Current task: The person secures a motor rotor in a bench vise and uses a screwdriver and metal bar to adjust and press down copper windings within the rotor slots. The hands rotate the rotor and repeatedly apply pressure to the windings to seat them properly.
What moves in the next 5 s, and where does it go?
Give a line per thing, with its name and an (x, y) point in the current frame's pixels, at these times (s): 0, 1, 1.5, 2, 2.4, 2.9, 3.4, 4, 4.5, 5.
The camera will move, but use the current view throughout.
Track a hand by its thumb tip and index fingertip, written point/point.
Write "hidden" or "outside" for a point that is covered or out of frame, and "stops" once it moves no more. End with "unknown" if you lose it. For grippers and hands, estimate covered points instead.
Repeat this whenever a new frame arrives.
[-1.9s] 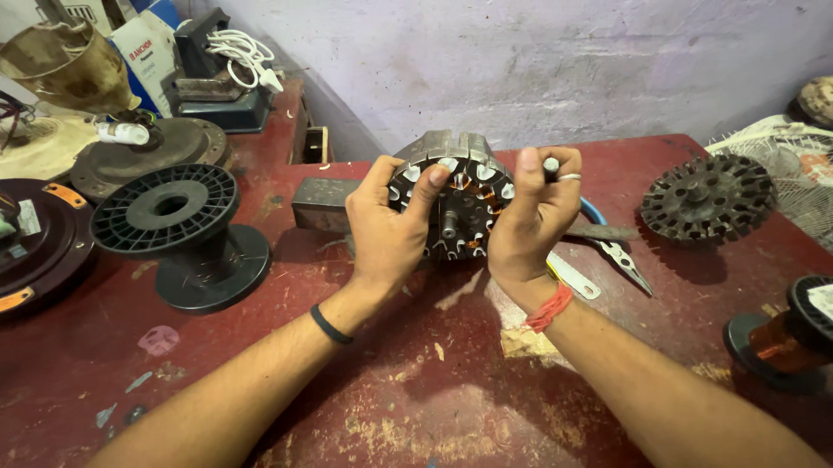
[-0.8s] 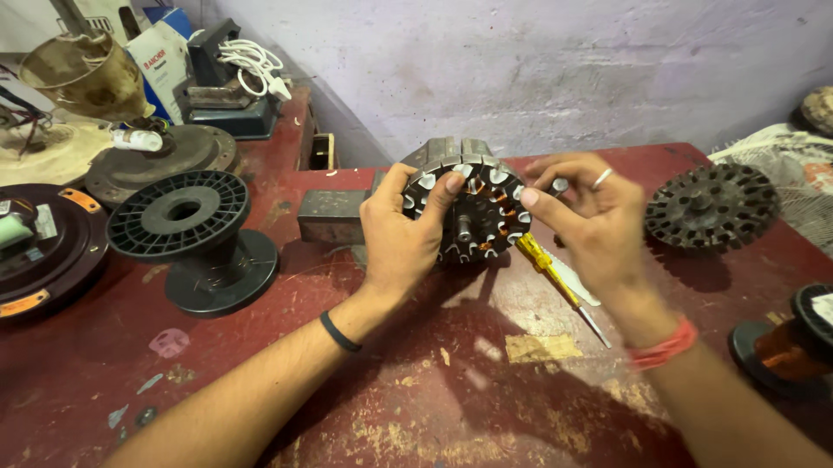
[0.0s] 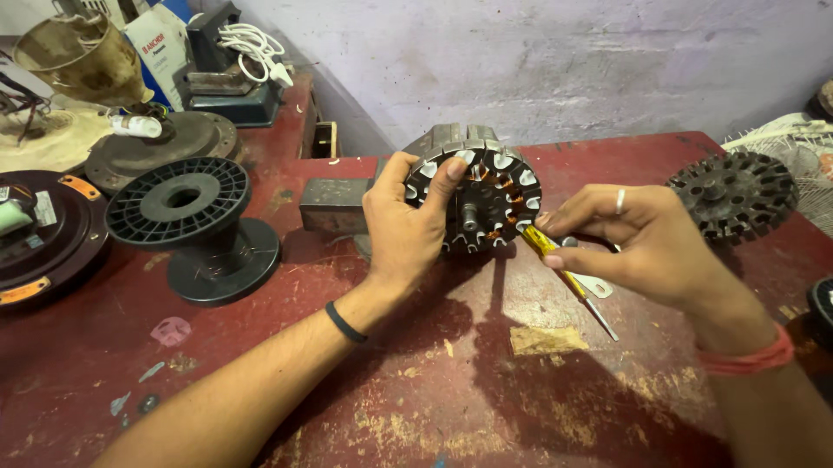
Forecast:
slotted motor rotor with shaft, white liners and copper windings: (471, 200) (469, 203) (472, 210) (466, 276) (441, 315) (459, 325) (439, 310) (446, 307) stops
yellow-handled screwdriver: (562, 266) (562, 266) (562, 266) (562, 266) (562, 266) (562, 266) (562, 266) (561, 262) (617, 179) (543, 252)
steel vise handle bar: (569, 243) (533, 278) (526, 267) stops
left hand: (460, 159)/(440, 173) (455, 165)/(439, 179) (464, 173)/(446, 186) (482, 272)/(438, 256) (461, 327)/(431, 306) (455, 373)/(445, 340) (435, 318)/(418, 259) (435, 290)/(447, 262) (442, 316)/(440, 262) (440, 312)/(443, 262)
right hand: (559, 260)/(554, 237) (535, 329)/(536, 305) (543, 341)/(524, 200) (538, 340)/(521, 188) (539, 333)/(524, 194) (516, 262)/(509, 241) (590, 287)/(610, 282) (609, 296)/(600, 279) (591, 214)/(594, 214) (534, 294)/(527, 291)

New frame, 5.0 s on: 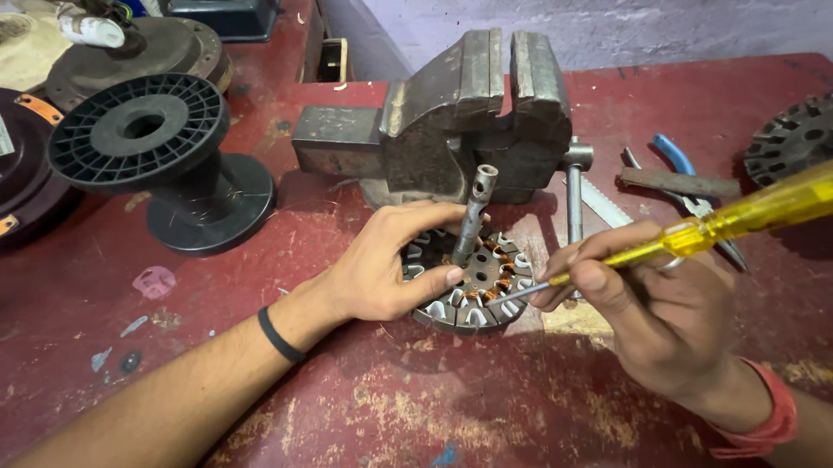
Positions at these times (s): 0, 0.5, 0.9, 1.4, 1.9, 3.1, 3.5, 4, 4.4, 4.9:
yellow-handled screwdriver: hidden (674, 250) hidden (659, 256) hidden (646, 306) (640, 228) (640, 258) hidden hidden
left hand: (458, 278)/(465, 215) (480, 282)/(486, 235) (478, 291)/(483, 243) (474, 298)/(484, 257) (474, 296)/(482, 250) (477, 289)/(484, 248) (475, 288)/(482, 252) (474, 289)/(482, 253) (467, 293)/(476, 257) (478, 298)/(474, 252)
right hand: (586, 264)/(574, 258) (571, 255)/(562, 253) (562, 272)/(551, 261) (556, 258)/(543, 250) (585, 250)/(566, 251) (550, 276)/(548, 265) (546, 243)/(538, 238) (566, 255)/(561, 253) (601, 257)/(581, 249) (585, 268)/(567, 259)

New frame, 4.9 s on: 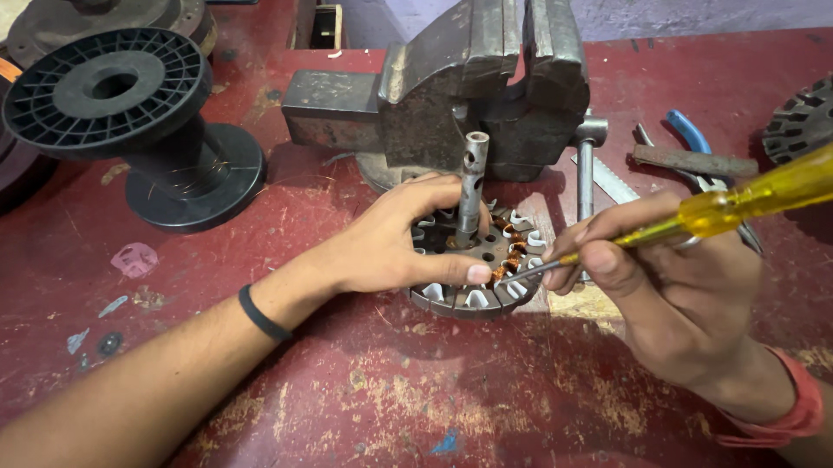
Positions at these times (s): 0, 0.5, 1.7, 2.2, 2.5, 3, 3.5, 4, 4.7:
slotted motor rotor with shaft, white liners and copper windings: (472, 252) (472, 252) (474, 255) (481, 250) (471, 253) (469, 257) (471, 270) (474, 263) (470, 259)
yellow-handled screwdriver: (716, 212) (705, 187) (681, 147) (783, 173) (758, 177) (709, 198) (705, 177) (744, 182) (716, 201)
left hand: (482, 282)/(477, 233) (485, 280)/(477, 233) (490, 284)/(487, 233) (499, 251)/(468, 105) (487, 271)/(487, 172) (484, 283)/(488, 192) (490, 296)/(487, 221) (492, 292)/(489, 210) (495, 285)/(484, 202)
right hand: (603, 251)/(582, 241) (596, 235)/(577, 225) (568, 218)/(558, 214) (671, 198)/(645, 192) (648, 209)/(620, 204) (591, 242)/(578, 229) (585, 231)/(567, 230) (625, 223)/(603, 221) (585, 248)/(577, 233)

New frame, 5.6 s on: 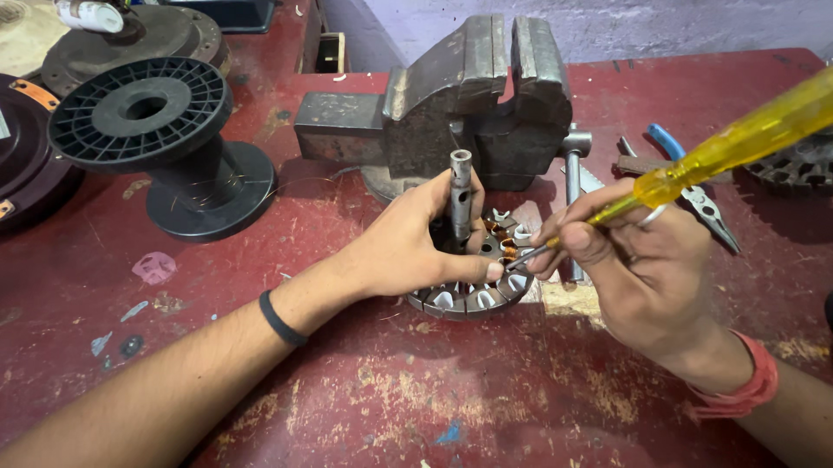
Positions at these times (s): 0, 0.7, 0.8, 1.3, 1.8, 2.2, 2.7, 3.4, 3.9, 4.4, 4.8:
yellow-handled screwdriver: (677, 179) (701, 151) (694, 158) (687, 184) (667, 145) (678, 157) (606, 144) (686, 171) (700, 209) (681, 268) (682, 223)
left hand: (495, 277)/(467, 221) (491, 277)/(466, 220) (489, 275)/(464, 220) (488, 276)/(463, 220) (485, 274)/(461, 216) (486, 274)/(459, 217) (491, 274)/(468, 216) (491, 250)/(451, 131) (482, 259)/(468, 134) stops
right hand: (575, 231)/(566, 225) (613, 198)/(592, 200) (609, 207)/(589, 209) (589, 225)/(576, 217) (596, 193)/(579, 196) (584, 208)/(573, 210) (535, 225)/(529, 220) (590, 210)/(577, 211) (594, 229)/(587, 229) (565, 259)/(561, 258) (576, 236)/(570, 235)

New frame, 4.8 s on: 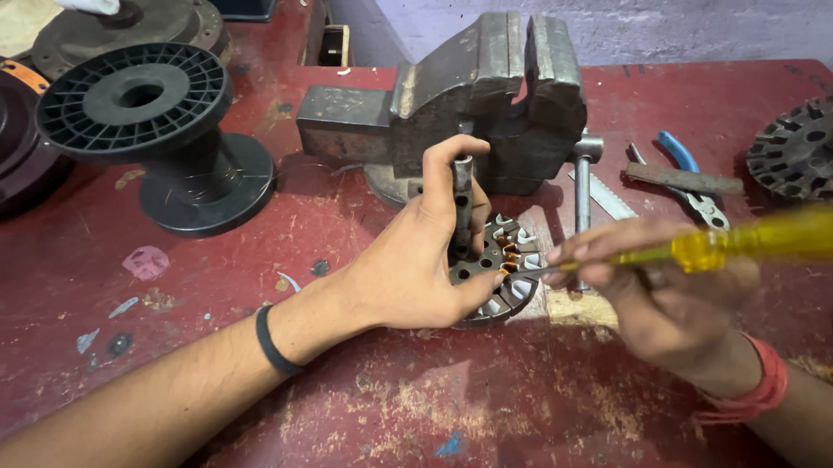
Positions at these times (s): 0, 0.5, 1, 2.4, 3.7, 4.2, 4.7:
yellow-handled screwdriver: (709, 250) (737, 193) (705, 222) (689, 252) (685, 200) (716, 168) (720, 182)
left hand: (494, 275)/(479, 143) (489, 282)/(485, 155) (491, 284)/(484, 156) (481, 268)/(486, 155) (491, 287)/(490, 152) (495, 290)/(484, 150) (499, 301)/(492, 185)
right hand: (593, 256)/(586, 255) (647, 233)/(625, 238) (600, 259)/(591, 250) (564, 286)/(559, 265) (552, 265)/(547, 251) (581, 232)/(570, 225) (600, 241)/(579, 233)

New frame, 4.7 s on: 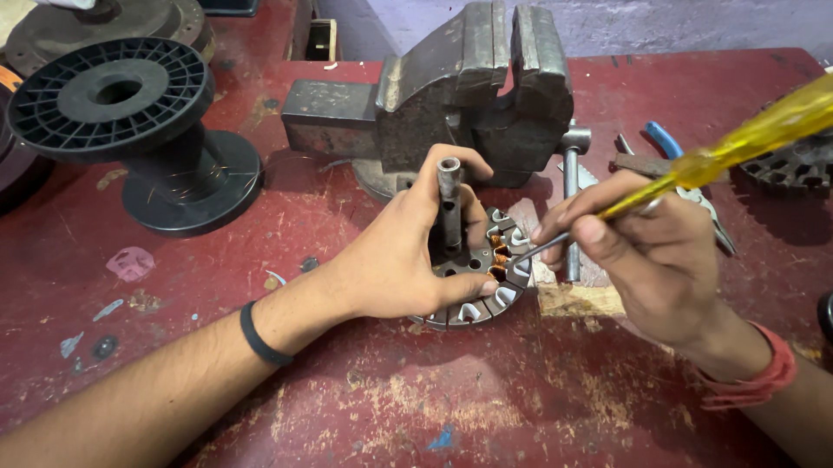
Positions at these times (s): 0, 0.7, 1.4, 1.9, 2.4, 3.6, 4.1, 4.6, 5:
yellow-handled screwdriver: (705, 165) (648, 141) (689, 181) (682, 170) (685, 141) (661, 126) (639, 127) (685, 142) (654, 140)
right hand: (589, 228)/(568, 221) (546, 228)/(538, 216) (562, 233)/(552, 221) (555, 214)/(546, 211) (574, 203)/(564, 194) (557, 196)/(556, 188) (540, 206)/(540, 196) (564, 204)/(563, 199) (559, 192)/(557, 189)

